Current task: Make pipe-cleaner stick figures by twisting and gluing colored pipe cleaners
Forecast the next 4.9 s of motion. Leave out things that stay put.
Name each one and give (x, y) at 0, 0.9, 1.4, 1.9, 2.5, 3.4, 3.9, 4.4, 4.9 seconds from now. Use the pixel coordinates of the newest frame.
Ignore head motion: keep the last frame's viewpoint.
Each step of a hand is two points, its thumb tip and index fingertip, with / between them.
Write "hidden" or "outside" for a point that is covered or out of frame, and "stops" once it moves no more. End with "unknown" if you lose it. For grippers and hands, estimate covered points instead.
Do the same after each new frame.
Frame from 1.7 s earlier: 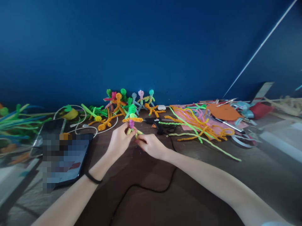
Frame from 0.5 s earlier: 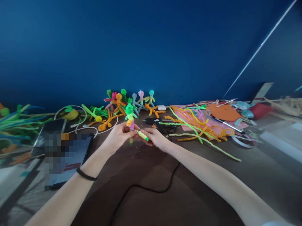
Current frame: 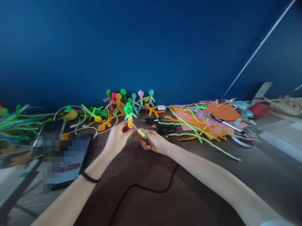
green-headed stick figure with purple torso and orange arms: (130, 125) (134, 126) (137, 131) (133, 128) (135, 130) (131, 125) (136, 130) (135, 124) (136, 126)
left hand: (137, 128)/(135, 129) (136, 131)/(134, 133) (135, 136)/(136, 137) (137, 134)/(136, 136) (139, 136)/(136, 140) (134, 130)/(134, 132) (138, 137)/(138, 137) (137, 130)/(140, 131) (138, 131)/(138, 129)
right hand: (140, 128)/(138, 136) (132, 144)/(139, 150) (141, 136)/(142, 143) (141, 131)/(144, 137) (140, 132)/(144, 138) (135, 143)/(136, 149) (141, 132)/(144, 139) (141, 130)/(145, 137) (140, 132)/(142, 140)

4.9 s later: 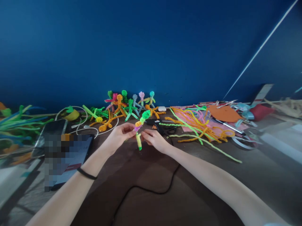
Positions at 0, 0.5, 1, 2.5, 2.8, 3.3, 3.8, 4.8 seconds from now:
right hand: (141, 133)/(143, 141) (140, 136)/(141, 143) (132, 149)/(139, 152) (140, 137)/(140, 141) (135, 143)/(137, 148) (137, 143)/(136, 144) (137, 143)/(138, 149) (144, 129)/(147, 134)

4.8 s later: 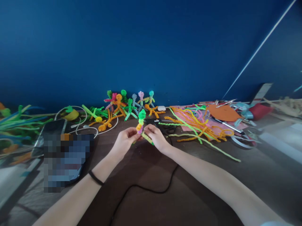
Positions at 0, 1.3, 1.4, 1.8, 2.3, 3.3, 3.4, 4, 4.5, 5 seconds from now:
green-headed stick figure with purple torso and orange arms: (140, 129) (130, 125) (130, 126) (132, 128) (138, 130) (140, 131) (139, 130) (139, 131) stops
left hand: (143, 134)/(142, 132) (134, 129)/(132, 129) (135, 130)/(132, 130) (137, 133)/(135, 134) (143, 136)/(140, 135) stops
right hand: (143, 129)/(146, 133) (135, 144)/(130, 135) (135, 144)/(132, 136) (137, 140)/(136, 141) (139, 137)/(142, 137) (143, 132)/(142, 133) (142, 134)/(140, 133) (140, 138)/(140, 138) (141, 140)/(143, 135) (140, 140)/(142, 136)

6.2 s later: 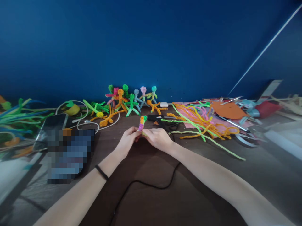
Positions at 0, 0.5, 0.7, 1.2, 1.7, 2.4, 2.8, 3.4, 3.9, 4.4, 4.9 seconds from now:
green-headed stick figure with purple torso and orange arms: (141, 126) (142, 126) (142, 126) (143, 126) (143, 124) (139, 122) (141, 123) (139, 123) (142, 125) (151, 97) (142, 100)
left hand: (142, 131)/(141, 133) (144, 131)/(143, 132) (144, 131)/(144, 131) (144, 131)/(144, 132) (142, 129)/(142, 130) (142, 126)/(143, 128) (143, 127)/(143, 126) (141, 128)/(143, 128) (143, 130)/(137, 127) stops
right hand: (143, 135)/(143, 134) (143, 135)/(144, 138) (143, 134)/(147, 141) (144, 131)/(144, 139) (144, 134)/(143, 136) (142, 131)/(145, 138) (144, 129)/(146, 137) (146, 127)/(145, 134) (143, 130)/(142, 131) (151, 102)/(151, 102) (148, 103)/(145, 104)

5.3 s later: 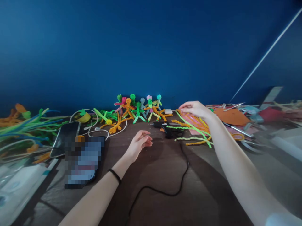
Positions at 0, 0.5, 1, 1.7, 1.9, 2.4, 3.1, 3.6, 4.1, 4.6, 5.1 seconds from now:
bright green twisted pipe cleaner: (191, 129) (192, 128) (196, 113) (171, 114) (156, 127) (139, 129) (155, 136) (162, 136) (163, 136) (166, 141) (164, 141)
pale yellow-green pipe cleaner: (211, 142) (211, 142) (211, 142) (211, 142) (211, 142) (212, 141) (183, 151) (181, 147) (176, 146) (172, 147) (169, 143)
left hand: (150, 137)/(149, 134) (152, 137)/(151, 136) (153, 138)/(152, 137) (156, 126)/(160, 126) (156, 131)/(160, 134) (141, 130)/(145, 129) (157, 137)/(161, 137) (162, 140)/(167, 139) (164, 143)/(167, 140) (164, 145)/(162, 151) (161, 140)/(161, 152)
right hand: (181, 111)/(179, 110) (189, 129)/(187, 128) (195, 107)/(194, 104) (170, 113)/(170, 112) (162, 126)/(160, 123) (193, 137)/(194, 138) (163, 160)/(159, 165) (157, 159)/(157, 165) (157, 159)/(160, 162) (164, 155)/(153, 160) (162, 143)/(160, 148)

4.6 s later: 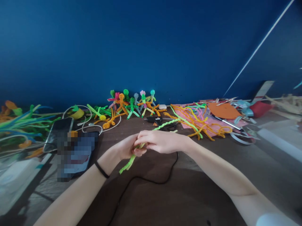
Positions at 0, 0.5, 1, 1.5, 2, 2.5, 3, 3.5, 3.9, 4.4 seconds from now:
bright green twisted pipe cleaner: (150, 134) (148, 133) (149, 130) (146, 129) (148, 120) (149, 118) (151, 115) stops
pale yellow-green pipe cleaner: (151, 137) (149, 134) (150, 132) (146, 130) (147, 123) (148, 120) (150, 118) stops
left hand: (149, 138)/(147, 143) (147, 133)/(146, 144) (144, 131)/(143, 139) (141, 130)/(143, 137) (141, 128)/(147, 131) (142, 127)/(147, 132) (144, 130)/(144, 136) (150, 133)/(154, 133) (153, 135)/(159, 139) (155, 136)/(159, 146)
right hand: (147, 146)/(136, 151) (147, 136)/(145, 141) (145, 135)/(144, 129) (146, 130)/(150, 133) (149, 120)/(150, 126) (151, 117)/(151, 122) (153, 115)/(155, 120) (153, 111)/(156, 117) (152, 112)/(155, 118) (152, 113)/(156, 120)

